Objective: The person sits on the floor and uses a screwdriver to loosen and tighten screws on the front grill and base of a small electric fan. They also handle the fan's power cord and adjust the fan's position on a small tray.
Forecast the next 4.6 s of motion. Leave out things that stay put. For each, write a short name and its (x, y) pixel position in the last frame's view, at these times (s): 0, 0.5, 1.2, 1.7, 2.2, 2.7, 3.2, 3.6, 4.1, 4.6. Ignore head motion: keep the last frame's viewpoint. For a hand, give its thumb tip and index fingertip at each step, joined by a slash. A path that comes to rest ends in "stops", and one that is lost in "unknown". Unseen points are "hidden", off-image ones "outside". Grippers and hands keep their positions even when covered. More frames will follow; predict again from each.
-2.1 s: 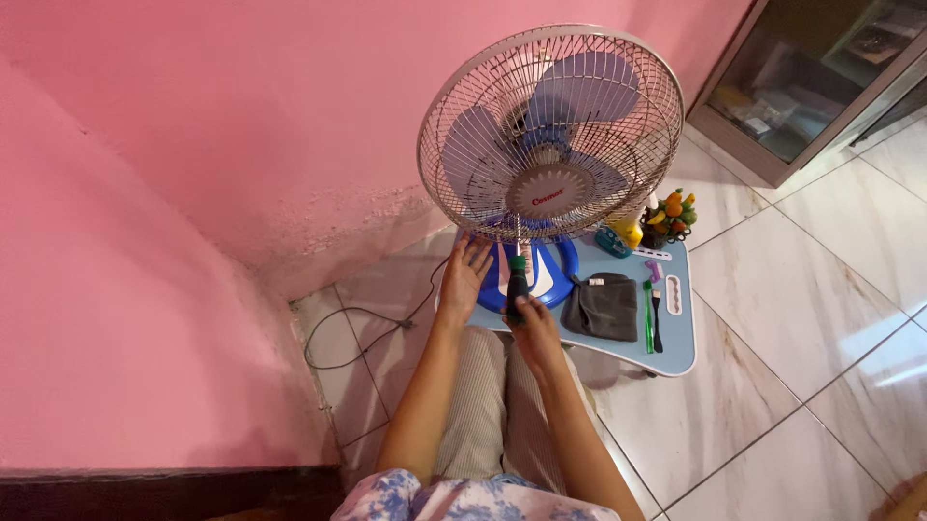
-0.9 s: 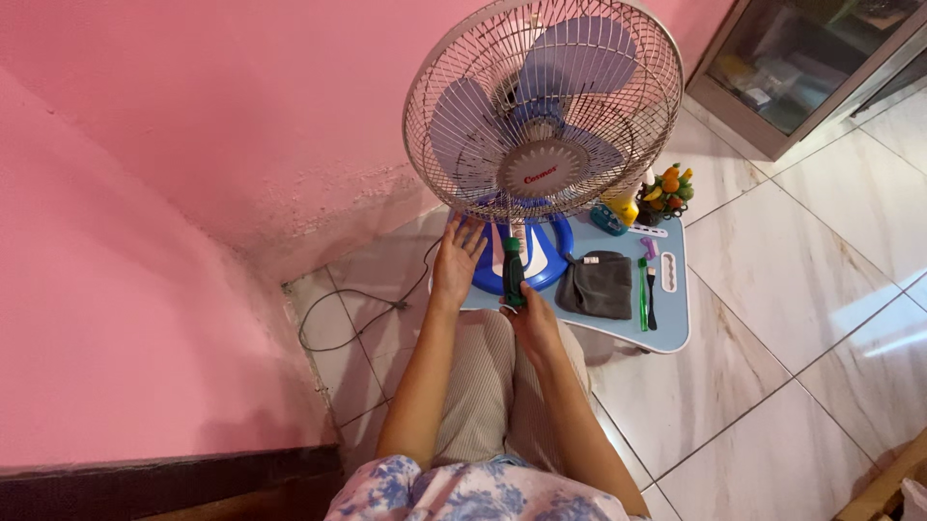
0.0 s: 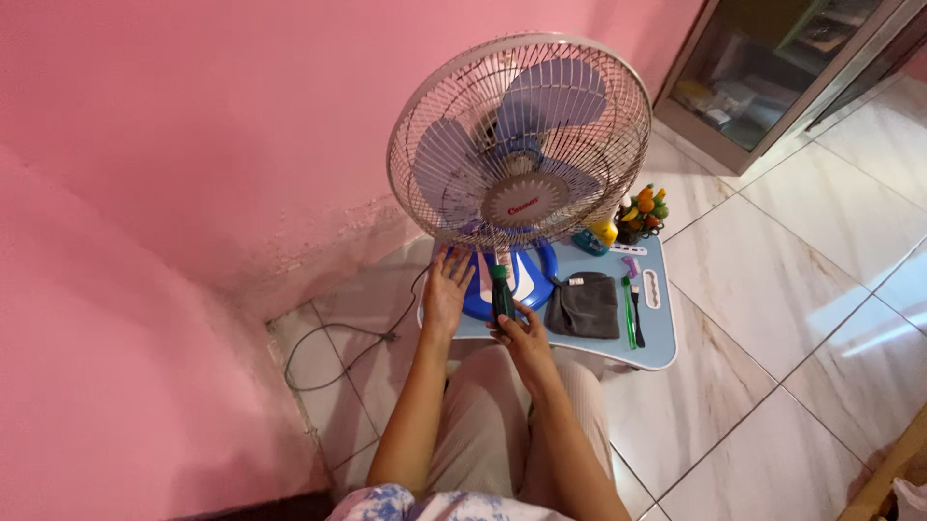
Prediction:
right hand: (505, 318)/(510, 302) (506, 314)/(513, 301) (502, 317)/(502, 303) (489, 330)/(502, 320) (506, 315)/(506, 304) (513, 302)/(498, 300) stops

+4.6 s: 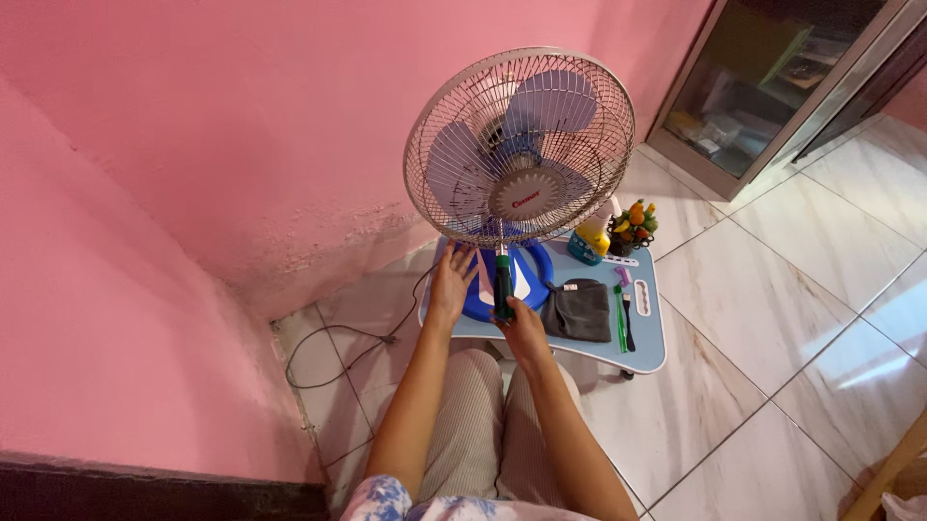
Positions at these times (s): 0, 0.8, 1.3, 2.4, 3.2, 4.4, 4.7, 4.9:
green and black screwdriver: (503, 271) (505, 274) (504, 273) (500, 274) (502, 272) (542, 310) stops
right hand: (513, 297)/(501, 297) (514, 302)/(506, 295) (507, 301)/(508, 296) (511, 295)/(500, 296) (498, 301)/(508, 287) (554, 338)/(563, 322) (560, 339)/(569, 323) (549, 337)/(562, 321)

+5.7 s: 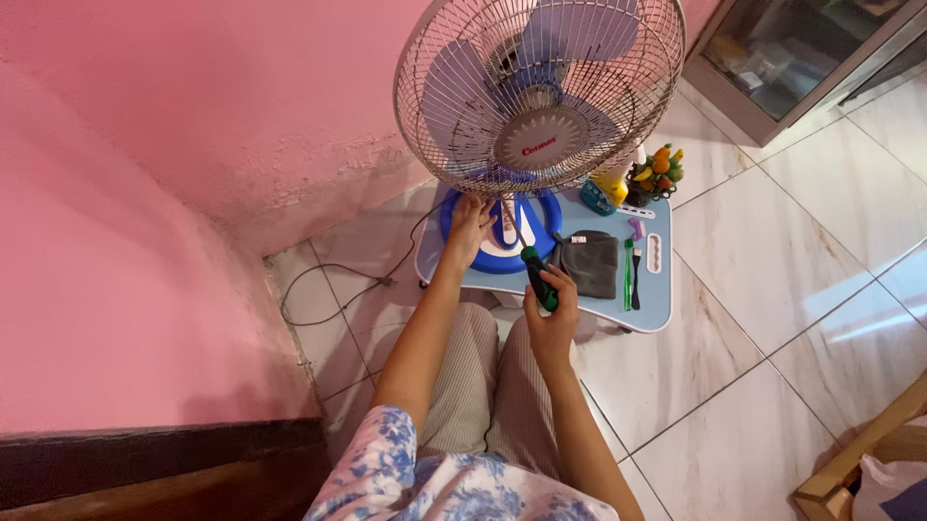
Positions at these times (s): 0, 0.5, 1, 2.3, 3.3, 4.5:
green and black screwdriver: (530, 260) (527, 260) (518, 263) (520, 251) (528, 251) (509, 254)
right hand: (529, 288)/(545, 273) (524, 288)/(551, 276) (505, 297)/(524, 273) (514, 281)/(529, 261) (526, 272)/(545, 261) (498, 283)/(518, 260)

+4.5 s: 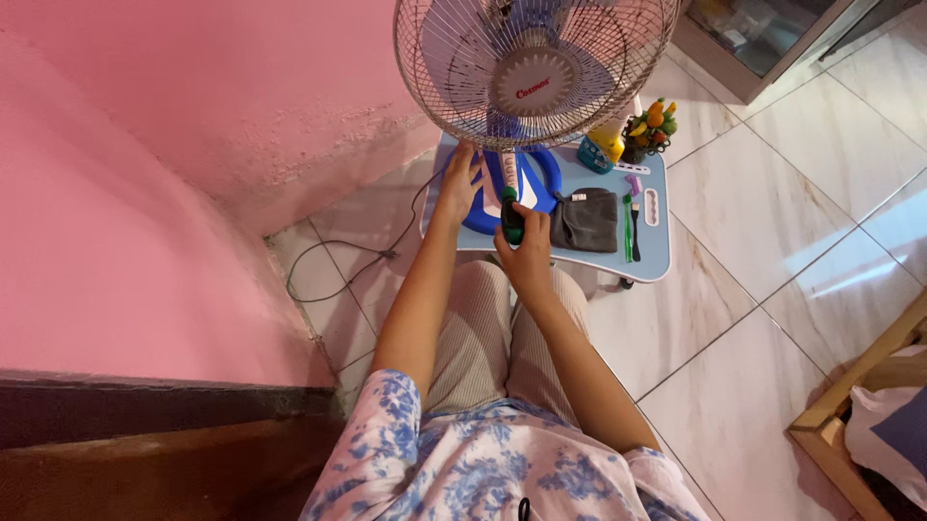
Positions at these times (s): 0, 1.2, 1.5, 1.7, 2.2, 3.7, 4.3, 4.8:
left hand: (465, 147)/(466, 140) (462, 145)/(464, 138) (463, 149)/(464, 140) (460, 149)/(462, 141) (461, 149)/(463, 140) (498, 217)/(498, 203) (493, 210)/(497, 202) (494, 210)/(494, 200)

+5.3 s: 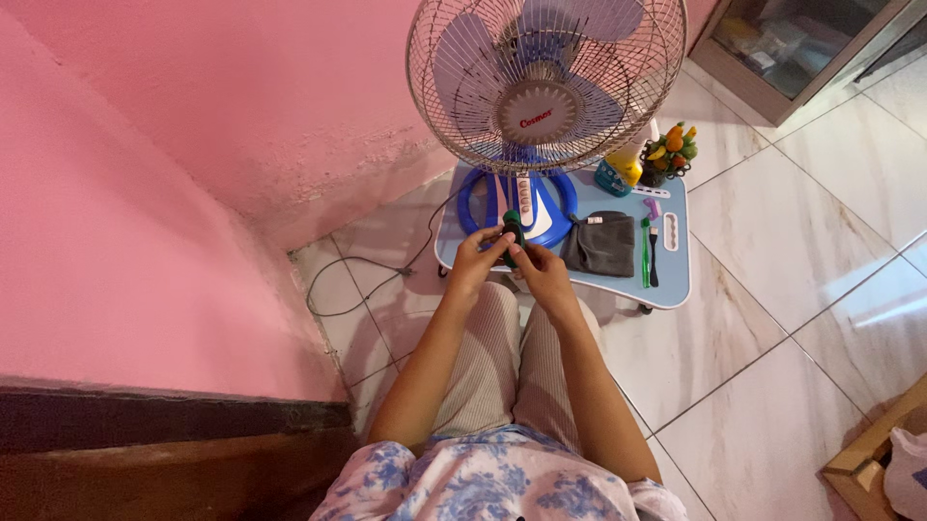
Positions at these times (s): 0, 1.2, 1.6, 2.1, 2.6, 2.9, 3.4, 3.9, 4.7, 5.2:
green and black screwdriver: (511, 223) (517, 226) (514, 226) (511, 226) (512, 226) (512, 230) (519, 248) (597, 239) (698, 201) (701, 191)
left hand: (506, 238)/(503, 229) (498, 234)/(500, 227) (502, 242)/(508, 230) (500, 235)/(503, 227) (496, 238)/(501, 233) (505, 240)/(508, 240) (498, 237)/(503, 239) (499, 198)/(490, 181) (532, 166)/(505, 127) (535, 167)/(500, 126)
right hand: (514, 249)/(514, 249) (506, 255)/(533, 247) (519, 245)/(529, 243) (521, 247)/(522, 234) (503, 259)/(526, 242) (498, 269)/(529, 239) (506, 276)/(527, 248) (591, 278)/(626, 256) (685, 251)/(731, 232) (701, 238)/(744, 220)

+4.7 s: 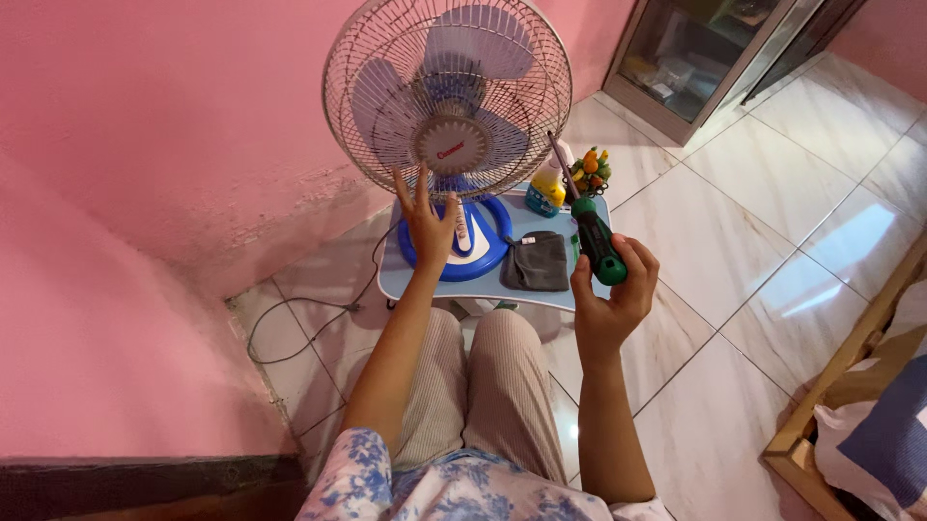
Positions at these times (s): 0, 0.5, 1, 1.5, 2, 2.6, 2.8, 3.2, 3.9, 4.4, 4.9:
green and black screwdriver: (585, 214) (589, 205) (561, 174) (545, 156) (543, 154) (544, 155) (544, 155) (543, 154) (547, 158) stops
left hand: (454, 195)/(423, 161) (457, 196)/(419, 161) (458, 198)/(417, 163) (459, 203)/(421, 163) (458, 205)/(420, 163) (457, 207)/(420, 164) (456, 209)/(420, 164) (455, 209)/(420, 164) (453, 209)/(422, 166) (428, 190)/(371, 156) (423, 176)/(350, 135)
right hand: (582, 258)/(614, 238) (596, 246)/(626, 227) (571, 206)/(595, 184) (557, 182)/(577, 165) (554, 190)/(577, 164) (560, 184)/(585, 168) (557, 191)/(586, 169) (551, 196)/(594, 158) (559, 189)/(588, 167) (561, 192)/(583, 176) (574, 193)/(595, 171)

